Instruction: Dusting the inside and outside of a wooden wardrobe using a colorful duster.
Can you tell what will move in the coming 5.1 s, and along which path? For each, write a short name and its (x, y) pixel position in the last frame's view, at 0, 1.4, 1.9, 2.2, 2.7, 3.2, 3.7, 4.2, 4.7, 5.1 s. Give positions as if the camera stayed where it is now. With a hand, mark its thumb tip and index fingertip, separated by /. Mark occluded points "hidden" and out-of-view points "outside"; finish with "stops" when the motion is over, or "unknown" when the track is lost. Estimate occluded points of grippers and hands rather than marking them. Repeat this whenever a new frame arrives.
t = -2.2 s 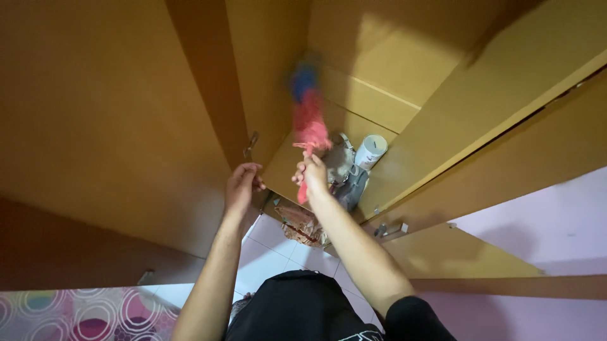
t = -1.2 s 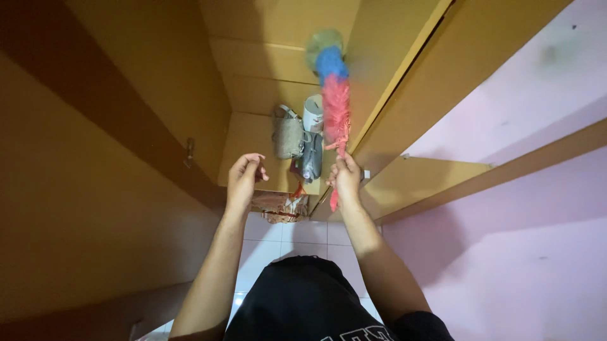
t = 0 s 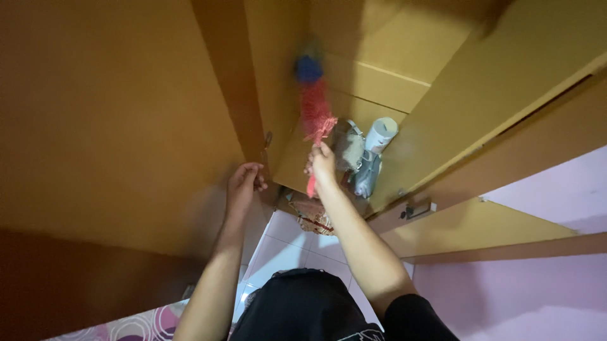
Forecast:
red, blue and yellow feather duster: (314, 106) (404, 48) (387, 118) (400, 96) (444, 55) (392, 77) (400, 72) (428, 22) (412, 30) (365, 100)
left hand: (254, 166)/(261, 167) (278, 160)/(285, 162) (298, 152)/(305, 155) (299, 153)/(306, 156) (300, 151)/(307, 154) (312, 132)/(317, 135) (319, 117)/(325, 119) (318, 107)/(323, 110) (309, 116)/(315, 119) (297, 122)/(302, 124)
right hand: (315, 145)/(312, 143) (381, 129)/(391, 111) (374, 167)/(375, 157) (383, 144)/(382, 132) (408, 128)/(409, 109) (379, 141)/(383, 128) (387, 137)/(388, 127) (402, 105)/(406, 90) (398, 111)/(404, 96) (373, 149)/(371, 139)

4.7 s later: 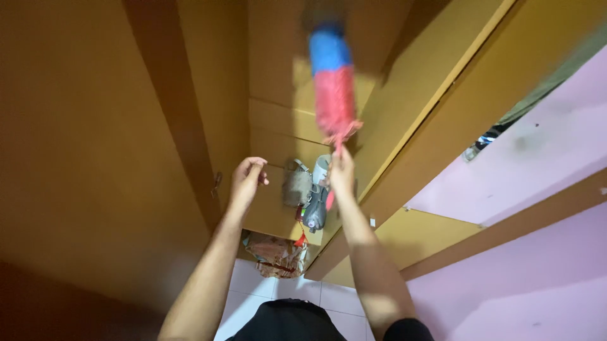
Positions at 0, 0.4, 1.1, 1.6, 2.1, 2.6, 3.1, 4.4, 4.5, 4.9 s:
red, blue and yellow feather duster: (334, 91) (308, 146) (297, 141) (245, 152) (208, 121) (174, 146) (159, 166) (98, 171) (64, 184) (93, 152)
left hand: (260, 162)/(265, 164) (249, 168)/(254, 170) (238, 179)/(244, 179) (208, 200)/(215, 199) (155, 247)/(163, 243) (111, 294)/(120, 288) (92, 322)/(101, 315) outside outside outside
right hand: (335, 152)/(338, 140) (321, 187)/(318, 179) (312, 177)/(307, 173) (251, 191)/(243, 196) (206, 190)/(199, 193) (173, 225)/(165, 229) (156, 256)/(148, 261) (108, 283)/(102, 287) (103, 286)/(100, 288) (115, 254)/(111, 259)

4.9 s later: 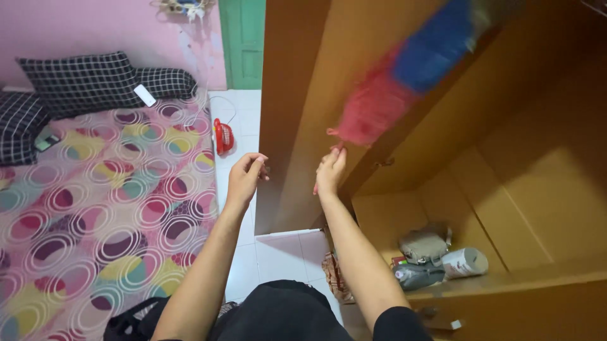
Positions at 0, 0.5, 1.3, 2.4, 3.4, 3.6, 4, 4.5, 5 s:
red, blue and yellow feather duster: (394, 87) (345, 64) (325, 96) (313, 114) (339, 122) (298, 120) (327, 107) (336, 97) (335, 96)
left hand: (261, 159)/(267, 160) (261, 166)/(266, 166) (251, 182)/(257, 182) (217, 190)/(223, 190) (204, 190)/(210, 191) (205, 190)/(211, 191) (213, 186)/(218, 187) (229, 179)/(234, 179) (230, 180)/(235, 181)
right hand: (334, 149)/(328, 150) (324, 141)/(321, 136) (319, 157)/(317, 156) (293, 169)/(289, 171) (293, 169)/(287, 169) (279, 173)/(276, 170) (294, 160)/(288, 161) (304, 152)/(299, 154) (301, 152)/(296, 153)

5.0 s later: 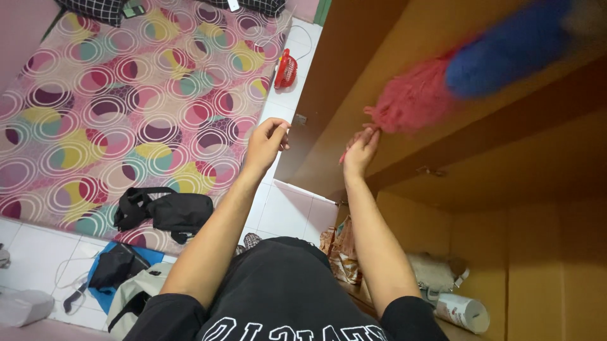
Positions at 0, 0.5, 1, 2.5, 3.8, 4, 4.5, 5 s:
red, blue and yellow feather duster: (441, 82) (428, 82) (436, 96) (450, 124) (418, 64) (462, 62) (431, 53) (409, 50)
left hand: (284, 126)/(289, 128) (282, 123)/(287, 126) (280, 121)/(284, 124) (298, 127)/(302, 131) (315, 111)/(320, 114) (317, 112)/(322, 115) (326, 111)/(331, 114) (328, 114)/(332, 116)
right hand: (369, 128)/(362, 127) (365, 129)/(359, 127) (366, 134)/(360, 133) (373, 155)/(365, 153) (382, 127)/(376, 123) (404, 123)/(396, 120) (399, 121)/(395, 115) (395, 122)/(396, 114)

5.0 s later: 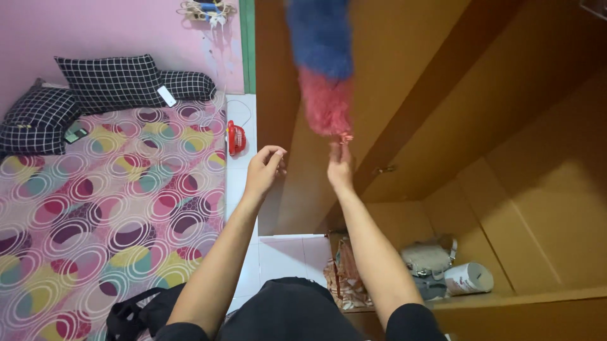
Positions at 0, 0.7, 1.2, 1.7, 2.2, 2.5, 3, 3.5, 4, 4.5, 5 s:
red, blue and yellow feather duster: (324, 83) (383, 77) (359, 88) (325, 104) (323, 116) (357, 122) (365, 125) (360, 130) (356, 128) (353, 123) (343, 105)
left hand: (279, 151)/(284, 152) (270, 154)/(275, 155) (258, 157)/(263, 157) (243, 161)/(248, 163) (235, 166)/(239, 168) (233, 166)/(237, 167) (235, 164)/(240, 165) (232, 166)/(238, 168) (242, 164)/(248, 166) (268, 161)/(274, 163) (290, 157)/(294, 159)
right hand: (337, 140)/(336, 134) (352, 139)/(343, 139) (338, 146)/(330, 148) (319, 153)/(316, 150) (307, 160)/(302, 163) (316, 161)/(310, 163) (319, 162)/(313, 164) (315, 164)/(309, 166) (319, 167)/(314, 169) (331, 170)/(327, 171) (345, 154)/(343, 152)

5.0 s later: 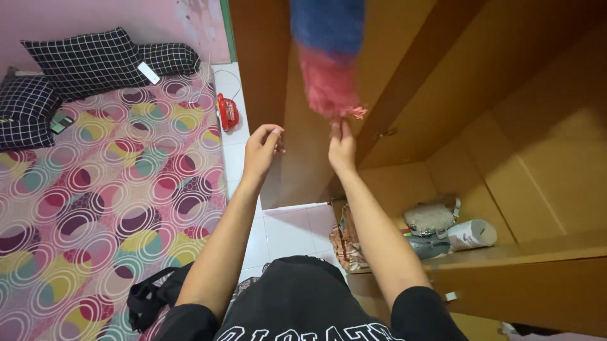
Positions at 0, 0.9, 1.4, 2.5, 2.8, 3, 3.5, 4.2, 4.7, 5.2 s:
red, blue and yellow feather duster: (329, 66) (426, 39) (313, 3) (271, 47) (258, 122) (261, 43) (260, 143) (296, 154) (269, 133) (285, 138)
left hand: (277, 131)/(282, 132) (261, 114)/(263, 111) (248, 101)/(239, 86) (207, 111)/(207, 103) (206, 112)/(207, 104) (206, 112)/(208, 105) (204, 114)/(206, 107) (206, 123)/(207, 116) stops
right hand: (336, 122)/(334, 120) (373, 101)/(364, 103) (328, 80)/(318, 84) (281, 129)/(275, 139) (275, 166)/(270, 174) (283, 111)/(275, 121) (284, 183)/(282, 190) (341, 152)/(343, 149) (319, 124)/(321, 121) (336, 126)/(337, 129)

